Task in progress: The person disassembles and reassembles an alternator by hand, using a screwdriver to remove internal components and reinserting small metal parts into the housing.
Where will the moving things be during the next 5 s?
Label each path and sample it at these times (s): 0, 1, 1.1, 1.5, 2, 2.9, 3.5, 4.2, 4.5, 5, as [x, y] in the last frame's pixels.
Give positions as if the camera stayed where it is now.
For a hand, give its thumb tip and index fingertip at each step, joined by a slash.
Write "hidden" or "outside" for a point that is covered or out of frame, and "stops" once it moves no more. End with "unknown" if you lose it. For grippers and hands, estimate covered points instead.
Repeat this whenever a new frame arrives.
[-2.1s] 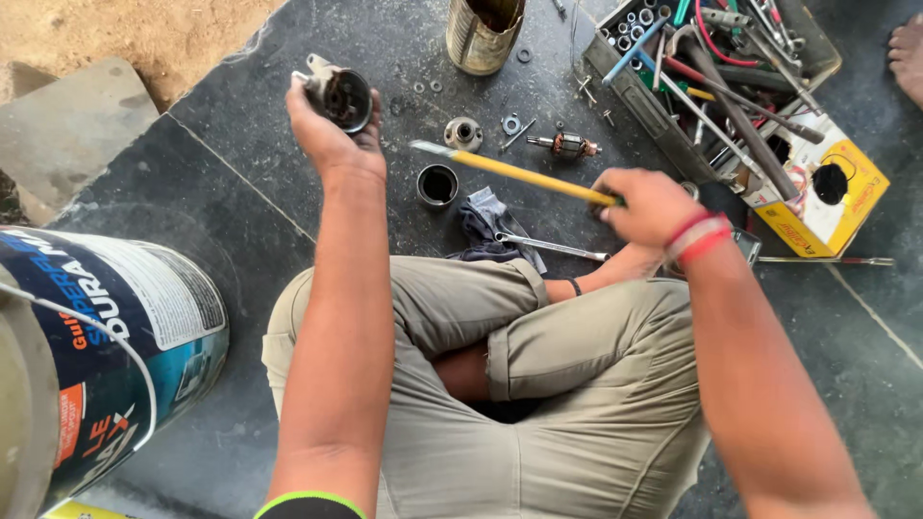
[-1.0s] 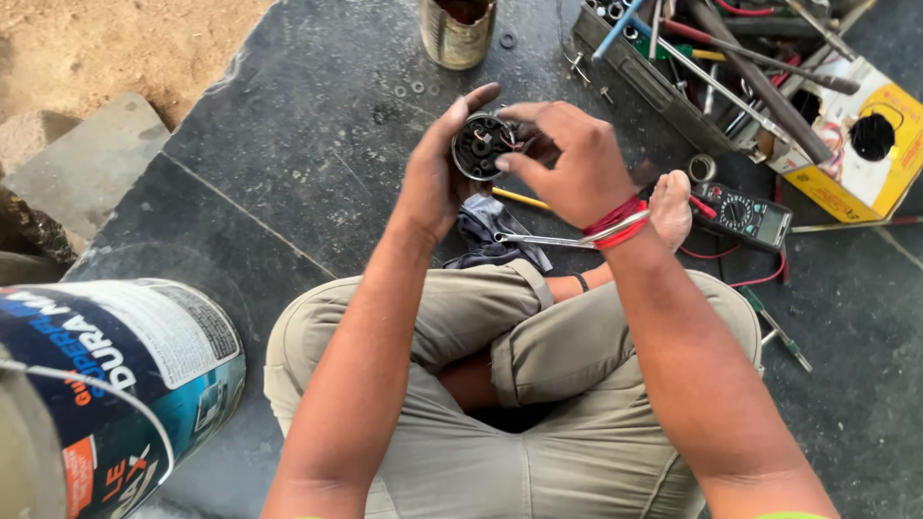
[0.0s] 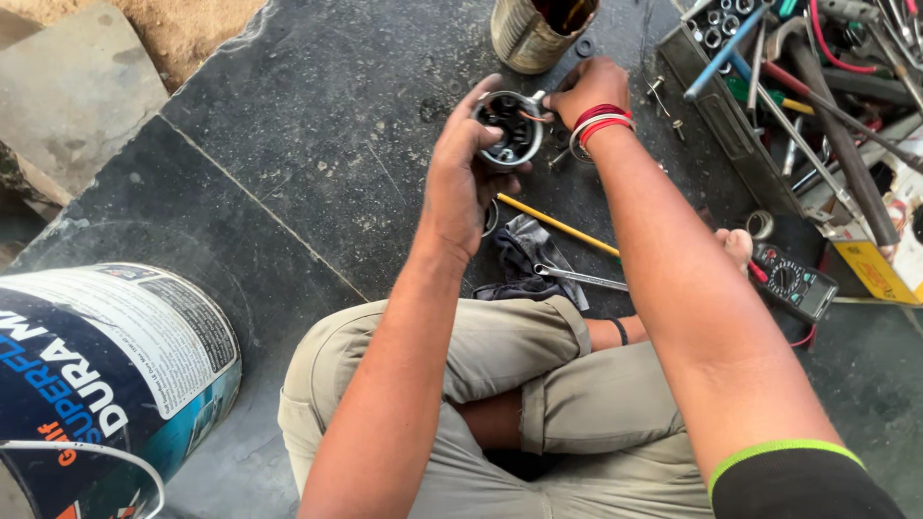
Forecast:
round metal brush housing: [508, 130] [585, 172] [585, 177] [591, 177] [610, 156] [586, 154] [588, 162] [593, 161] [588, 156] [587, 155]
left hand: [483, 129]/[497, 77] [568, 133]/[597, 130] [566, 131]/[597, 137] [582, 148]/[602, 133] [600, 152]/[608, 99] [569, 137]/[579, 83] [578, 146]/[587, 99] [579, 145]/[589, 104] [582, 146]/[586, 103] [590, 152]/[583, 103]
right hand: [551, 101]/[569, 92] [618, 190]/[624, 170] [609, 188]/[615, 169] [599, 195]/[598, 181] [608, 196]/[609, 167] [618, 205]/[634, 168] [622, 177]/[631, 163] [601, 173]/[615, 159] [602, 173]/[601, 159] [597, 180]/[593, 158]

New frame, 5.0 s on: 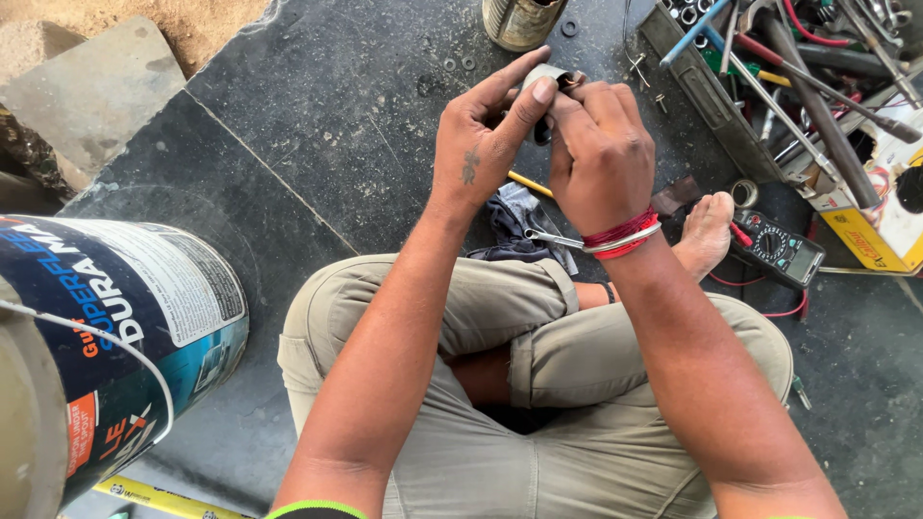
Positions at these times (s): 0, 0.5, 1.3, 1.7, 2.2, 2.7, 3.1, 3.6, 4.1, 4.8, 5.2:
round metal brush housing: [545, 92] [552, 98] [550, 107] [546, 101] [551, 102] [553, 108] [557, 106] [546, 103] [542, 114] [543, 107] [563, 100]
left hand: [546, 88]/[543, 49] [546, 92]/[546, 62] [546, 91]/[549, 67] [544, 91]/[549, 63] [552, 97]/[553, 66] [543, 92]/[552, 73] [548, 93]/[554, 70] [540, 86]/[549, 62] [526, 76]/[558, 84] [517, 78]/[529, 54] [544, 154]/[556, 94]
right hand: [555, 114]/[548, 92] [557, 130]/[552, 101] [557, 133]/[550, 114] [558, 129]/[552, 110] [555, 132]/[552, 116] [559, 137]/[548, 128] [556, 138]/[550, 120] [549, 130]/[544, 103] [547, 135]/[538, 109] [535, 154]/[548, 109] [554, 147]/[568, 105]

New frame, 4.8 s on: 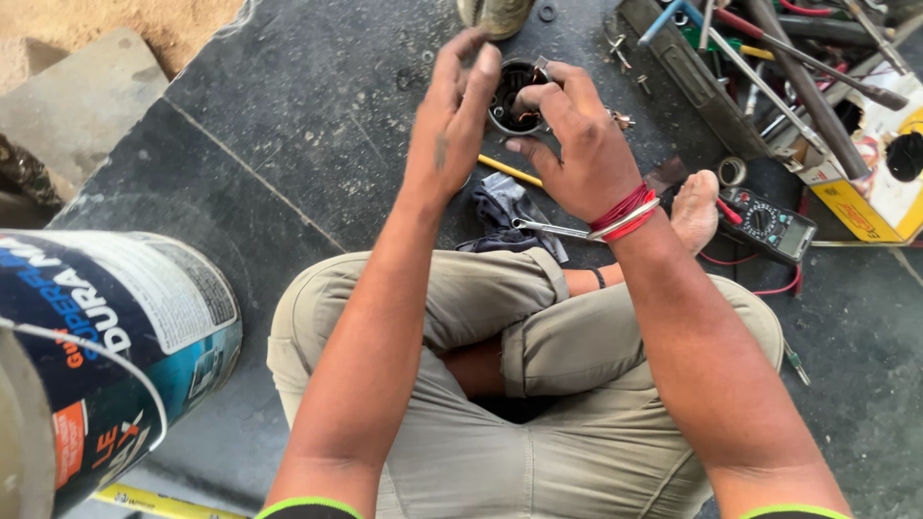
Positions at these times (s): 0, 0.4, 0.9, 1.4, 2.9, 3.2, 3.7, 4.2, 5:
round metal brush housing: [518, 97] [537, 88] [526, 90] [514, 107] [512, 90] [521, 104] [528, 103] [515, 91] [541, 59]
metal locking pliers: hidden hidden hidden hidden [598, 137] [535, 132] [521, 137] [535, 125] [589, 26]
left hand: [490, 68]/[501, 44] [521, 144]/[529, 83] [539, 147]/[521, 100] [544, 154]/[512, 113] [526, 122]/[499, 96] [527, 140]/[504, 105] [525, 145]/[507, 106] [526, 131]/[500, 99] [539, 115]/[491, 23]
right hand: [514, 144]/[523, 99] [531, 136]/[542, 93] [531, 139]/[537, 106] [566, 127]/[567, 96] [609, 157]/[633, 144] [562, 139]/[572, 144] [553, 151]/[557, 147] [528, 144]/[546, 112] [577, 84]/[585, 33]

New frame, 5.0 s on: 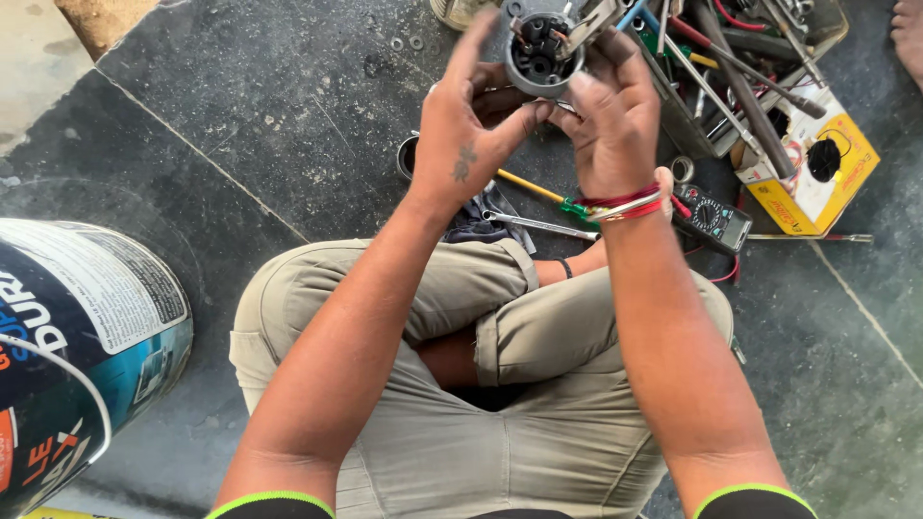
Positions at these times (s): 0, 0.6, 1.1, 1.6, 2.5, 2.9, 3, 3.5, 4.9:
round metal brush housing: [544, 52] [567, 82] outside outside [331, 12] [351, 23] [356, 26] [551, 48] outside
metal locking pliers: [594, 22] [606, 35] hidden hidden hidden hidden hidden hidden outside
copper-wound armature: [563, 111] [563, 111] [563, 111] [556, 107] [623, 66] stops
small metal spring: hidden hidden hidden hidden hidden [744, 296] [749, 286] [607, 153] hidden
left hand: [540, 110]/[495, 9] [518, 77]/[535, 57] outside/[384, 2] outside unknown
right hand: [581, 81]/[586, 28] [625, 72]/[599, 16] [664, 13]/[660, 11] [554, 134]/[567, 96] [771, 263]/[776, 254] [740, 296]/[749, 293] [744, 286]/[747, 285] [634, 173]/[614, 173] [523, 163]/[528, 149]

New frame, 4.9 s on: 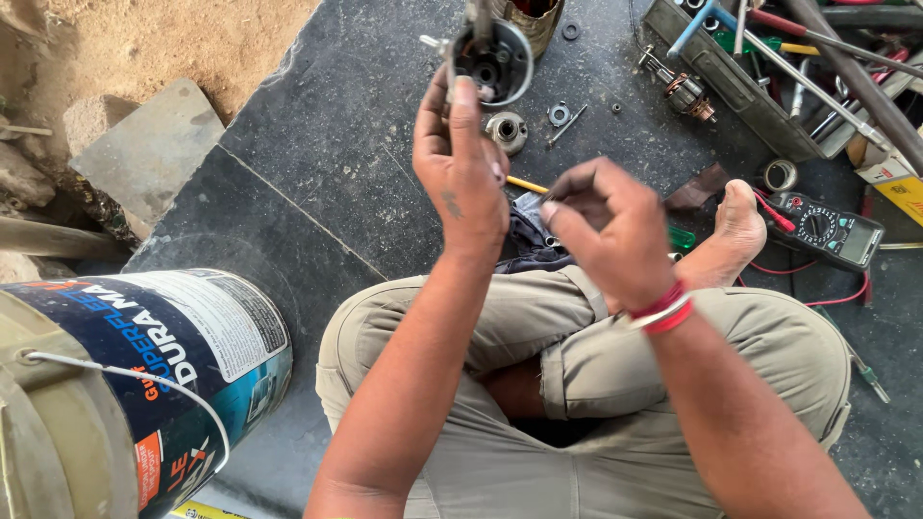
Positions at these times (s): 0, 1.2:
round metal brush housing: [490, 61] [464, 46]
metal locking pliers: [480, 17] [454, 19]
left hand: [463, 94]/[456, 64] [428, 80]/[447, 64]
right hand: [553, 207]/[559, 193] [622, 131]/[619, 118]

